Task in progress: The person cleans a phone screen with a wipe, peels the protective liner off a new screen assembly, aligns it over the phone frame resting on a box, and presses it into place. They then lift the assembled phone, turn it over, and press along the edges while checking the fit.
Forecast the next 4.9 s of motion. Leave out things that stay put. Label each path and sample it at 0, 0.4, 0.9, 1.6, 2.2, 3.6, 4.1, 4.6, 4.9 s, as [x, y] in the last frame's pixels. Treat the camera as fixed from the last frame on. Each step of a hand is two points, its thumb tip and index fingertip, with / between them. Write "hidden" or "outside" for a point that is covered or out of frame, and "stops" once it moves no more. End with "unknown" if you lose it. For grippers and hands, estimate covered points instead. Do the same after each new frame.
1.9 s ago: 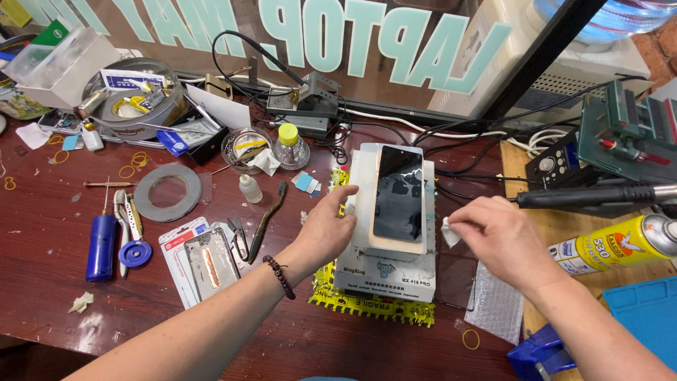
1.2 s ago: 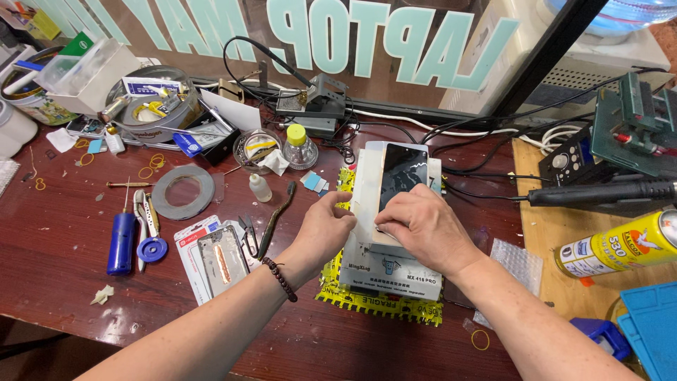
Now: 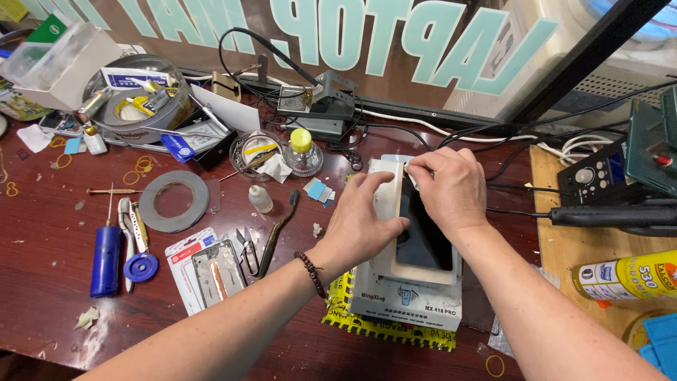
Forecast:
small white wipe: [409, 174] [421, 176] [423, 179] [477, 173] [432, 186] [428, 171] [403, 170] [436, 167] [436, 170]
left hand: [403, 224]/[389, 175] [417, 233]/[409, 175] [417, 234]/[409, 174] [409, 219]/[393, 165] [404, 224]/[396, 170] [414, 229]/[394, 177] stops
right hand: [412, 169]/[415, 167] [422, 171]/[427, 172] [431, 164]/[432, 170] [495, 169]/[497, 173] [442, 182]/[445, 177] [435, 172]/[434, 169] [411, 164]/[412, 165] [438, 165]/[439, 163] [438, 176]/[437, 172]

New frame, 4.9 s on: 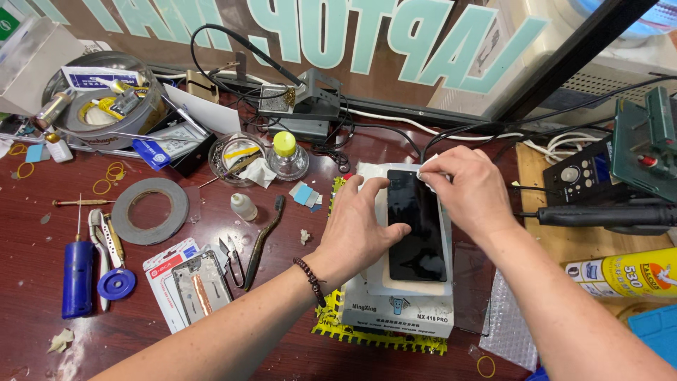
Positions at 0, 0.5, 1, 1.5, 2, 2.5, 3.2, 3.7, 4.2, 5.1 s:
small white wipe: [425, 171] [393, 184] [400, 184] [418, 190] [395, 177] [396, 179] [396, 182] [407, 181] [477, 227] [446, 166]
left hand: [405, 231]/[384, 179] [397, 229]/[361, 172] [396, 226]/[361, 175] [384, 203]/[374, 181] [399, 228]/[360, 179] [400, 232]/[367, 183] [404, 229]/[367, 181] [359, 232]/[337, 192] [345, 224]/[333, 191] [399, 241]/[393, 178]
right hand: [427, 177]/[426, 173] [403, 187]/[401, 183] [402, 184]/[399, 181] [419, 188]/[421, 181] [402, 181]/[399, 178] [397, 178]/[398, 176] [398, 179]/[397, 177] [410, 177]/[408, 175] [482, 218]/[479, 209] [452, 168]/[455, 165]

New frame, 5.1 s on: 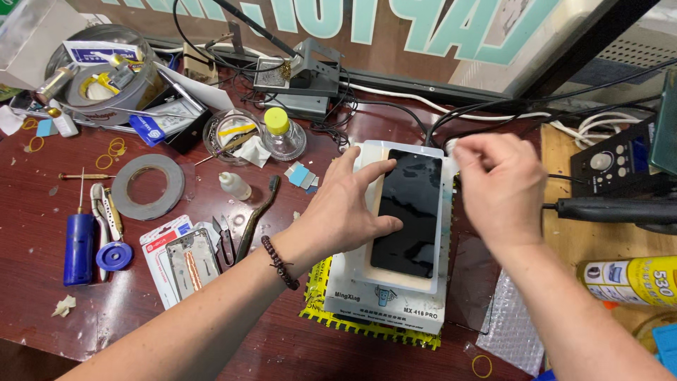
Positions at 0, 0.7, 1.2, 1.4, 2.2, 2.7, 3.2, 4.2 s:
small white wipe: [453, 150] [454, 202] [418, 209] [398, 190] [421, 191] [427, 167] [420, 165] [531, 306]
left hand: [396, 230]/[393, 162] [441, 191]/[443, 201] [381, 182]/[374, 154] [368, 179]/[363, 158] [399, 227]/[389, 159] [399, 227]/[386, 159] [394, 229]/[383, 162] [531, 295]/[527, 279]
right hand: [459, 153]/[463, 150] [466, 213]/[468, 202] [422, 213]/[425, 199] [402, 194]/[404, 188] [425, 189]/[427, 189] [428, 169]/[432, 167] [424, 168]/[424, 167] [542, 307]/[534, 284]

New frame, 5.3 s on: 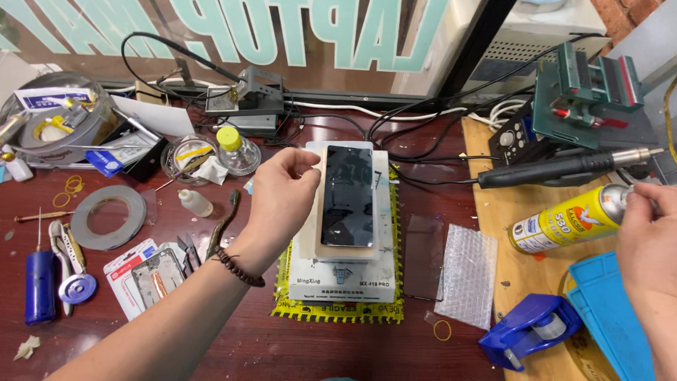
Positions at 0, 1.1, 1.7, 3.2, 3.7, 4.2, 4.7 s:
small white wipe: [632, 190] [365, 197] [372, 185] [347, 188] [335, 224] [351, 209] [354, 227]
left hand: [316, 171]/[316, 162] [357, 221]/[344, 158] [358, 221]/[342, 156] [298, 208]/[300, 204] [311, 214]/[312, 210] [320, 225]/[319, 217] [327, 233]/[315, 211]
right hand: [628, 199]/[630, 196] [370, 187]/[368, 180] [372, 181]/[376, 176] [351, 193]/[349, 189] [343, 221]/[341, 216] [356, 213]/[353, 208] [358, 227]/[352, 225]

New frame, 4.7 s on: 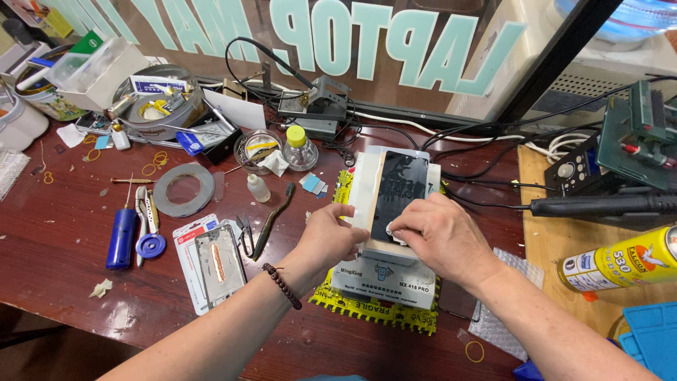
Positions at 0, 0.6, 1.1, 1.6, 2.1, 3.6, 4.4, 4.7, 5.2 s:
small white wipe: [395, 233] [382, 233] [386, 235] [425, 206] [532, 224] [403, 238] [388, 234] [430, 243] [500, 245]
left hand: [366, 236]/[356, 214] [370, 239]/[363, 222] [375, 241]/[371, 225] [365, 235]/[367, 224] [337, 211]/[342, 219] [378, 229]/[360, 208] [378, 229]/[360, 210] [372, 224]/[360, 210] [329, 215]/[329, 213]
right hand: [399, 233]/[393, 231] [387, 230]/[383, 228] [394, 230]/[390, 229] [443, 202]/[435, 197] [536, 207]/[529, 203] [409, 253]/[408, 247] [397, 237]/[395, 231] [439, 248]/[436, 243] [514, 241]/[505, 235]

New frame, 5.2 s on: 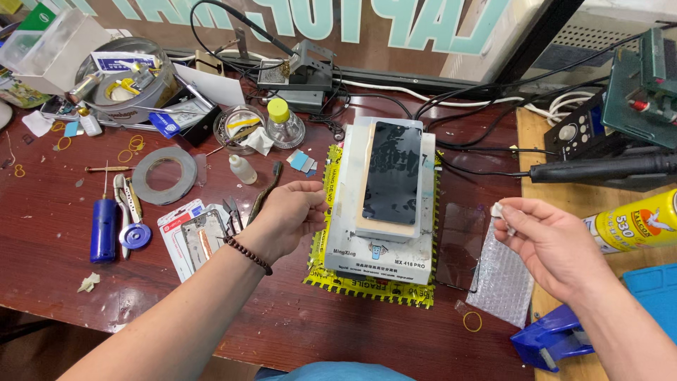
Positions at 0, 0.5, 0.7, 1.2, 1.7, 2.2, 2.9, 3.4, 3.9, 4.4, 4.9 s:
small white wipe: [499, 215] [394, 211] [426, 165] [385, 161] [393, 177] [405, 168] [417, 140] [416, 140] [396, 136] [555, 179] [539, 214]
left hand: [322, 194]/[322, 191] [333, 193]/[332, 194] [337, 192]/[337, 194] [341, 191]/[342, 192] [342, 176]/[342, 176] [340, 185]/[341, 188] [396, 135]/[381, 129] [392, 139]/[383, 137] [392, 138]/[383, 135] [361, 136]/[358, 136] [324, 194]/[318, 183]
right hand: [513, 210]/[504, 205] [408, 214]/[406, 209] [423, 173]/[424, 168] [391, 158]/[392, 156] [399, 176]/[400, 173] [408, 169]/[407, 166] [422, 133]/[423, 131] [415, 129]/[416, 129] [405, 125]/[406, 124] [560, 170]/[564, 171] [535, 215]/[536, 206]

